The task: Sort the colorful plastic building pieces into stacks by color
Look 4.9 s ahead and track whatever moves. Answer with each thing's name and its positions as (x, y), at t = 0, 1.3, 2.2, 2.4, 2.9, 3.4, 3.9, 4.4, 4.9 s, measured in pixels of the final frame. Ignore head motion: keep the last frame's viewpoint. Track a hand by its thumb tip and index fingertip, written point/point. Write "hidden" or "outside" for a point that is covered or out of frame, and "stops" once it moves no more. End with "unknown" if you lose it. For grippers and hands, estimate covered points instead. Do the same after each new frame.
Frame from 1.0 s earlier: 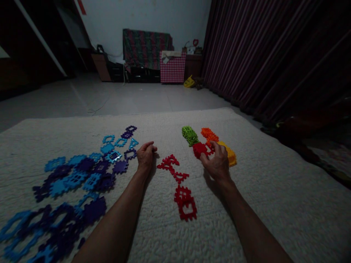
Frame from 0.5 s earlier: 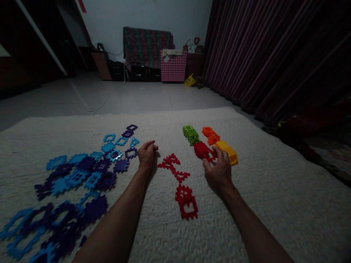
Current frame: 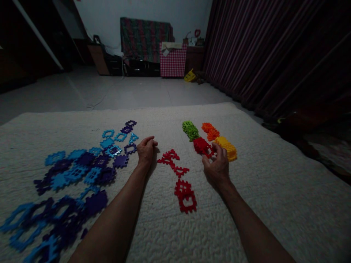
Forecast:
right hand: (205, 156)/(212, 142) (203, 155)/(211, 144) (202, 154)/(211, 143) (203, 155)/(211, 144) (202, 155)/(210, 144) (201, 156)/(203, 147) (174, 155)/(174, 153) (186, 174)/(183, 174) (189, 184)/(190, 190)

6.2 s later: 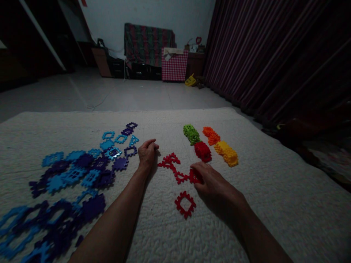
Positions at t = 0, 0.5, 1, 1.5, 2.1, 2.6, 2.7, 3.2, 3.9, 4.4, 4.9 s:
red square window piece: (195, 175) (210, 157) (208, 155) (208, 155) (207, 156) (207, 156) (207, 156) hidden hidden hidden hidden
right hand: (200, 183)/(190, 172) (205, 158)/(214, 147) (204, 158)/(211, 149) (202, 159)/(210, 148) (200, 158)/(212, 146) (201, 158)/(212, 146) (200, 158)/(212, 146) (196, 150)/(208, 139) (196, 150)/(206, 144) (193, 146)/(199, 139) (195, 144)/(199, 140)

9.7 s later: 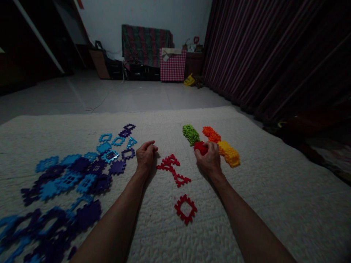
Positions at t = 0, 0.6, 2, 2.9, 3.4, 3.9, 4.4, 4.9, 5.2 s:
solid red square piece: hidden hidden (181, 166) (183, 166) (184, 166) (184, 166) (184, 166) (185, 167) (187, 172)
red square cutout piece: hidden hidden (182, 164) (180, 164) (209, 157) (211, 160) hidden hidden hidden
right hand: (198, 149)/(202, 146) (197, 148)/(202, 146) (183, 171)/(183, 169) (181, 170)/(181, 165) (204, 162)/(209, 151) (208, 164)/(214, 155) (199, 169)/(199, 159) (185, 171)/(182, 162) (187, 175)/(186, 160)

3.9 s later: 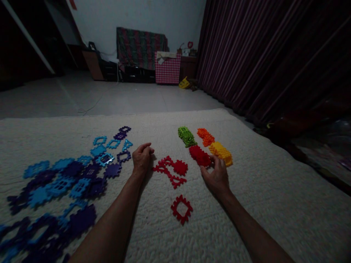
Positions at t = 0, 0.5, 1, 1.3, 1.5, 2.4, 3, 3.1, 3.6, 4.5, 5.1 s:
red square frame piece: (182, 209) (182, 209) (182, 209) (182, 209) (182, 209) (182, 209) (182, 209) (182, 209) (181, 209) (186, 188) (210, 163)
solid red square piece: (180, 167) (180, 167) (181, 168) (182, 172) (181, 172) (210, 162) (204, 161) (204, 161) hidden hidden hidden
left hand: (150, 148)/(151, 144) (150, 148)/(151, 144) (150, 147)/(151, 144) (150, 148)/(151, 144) (150, 148)/(151, 144) (150, 148)/(151, 144) (150, 148)/(150, 144) (150, 148)/(150, 144) (156, 159)/(158, 152) (156, 162)/(160, 156) (155, 162)/(159, 156)
right hand: (202, 165)/(208, 155) (194, 169)/(194, 160) (181, 172)/(178, 163) (183, 176)/(182, 161) (178, 173)/(180, 167) (204, 164)/(212, 154) (201, 163)/(209, 152) (201, 164)/(204, 154) (181, 221)/(177, 205) (181, 195)/(186, 179) (204, 165)/(212, 153)

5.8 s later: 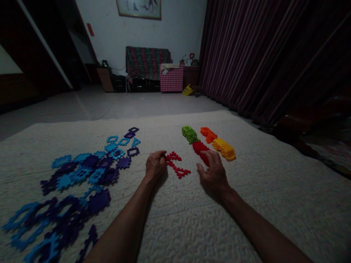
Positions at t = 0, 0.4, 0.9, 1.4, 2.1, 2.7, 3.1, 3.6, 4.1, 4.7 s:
red triangle piece: (182, 173) (180, 172) (180, 175) (184, 179) (192, 181) (216, 159) (215, 160) (214, 164) stops
red triangle piece: (169, 162) (173, 163) (174, 164) (174, 164) (175, 165) (175, 165) (175, 165) (175, 165) (178, 182) (174, 184)
red triangle piece: (174, 156) (174, 156) (174, 156) (174, 156) (174, 156) (174, 156) (174, 156) (174, 156) (179, 170) (180, 175)
left hand: (162, 158)/(167, 153) (169, 160)/(173, 157) (169, 159)/(173, 156) (169, 158)/(173, 156) (168, 158)/(172, 156) (169, 158)/(172, 156) (169, 159)/(173, 157) (169, 159)/(172, 153) (173, 159)/(176, 155) (172, 158)/(176, 152)
right hand: (199, 164)/(200, 152) (182, 179)/(180, 171) (184, 178)/(178, 175) (184, 181)/(185, 177) (196, 186)/(189, 181) (210, 161)/(213, 156) (209, 162)/(213, 160) (206, 160)/(209, 150) (188, 179)/(180, 166) (183, 182)/(177, 169)

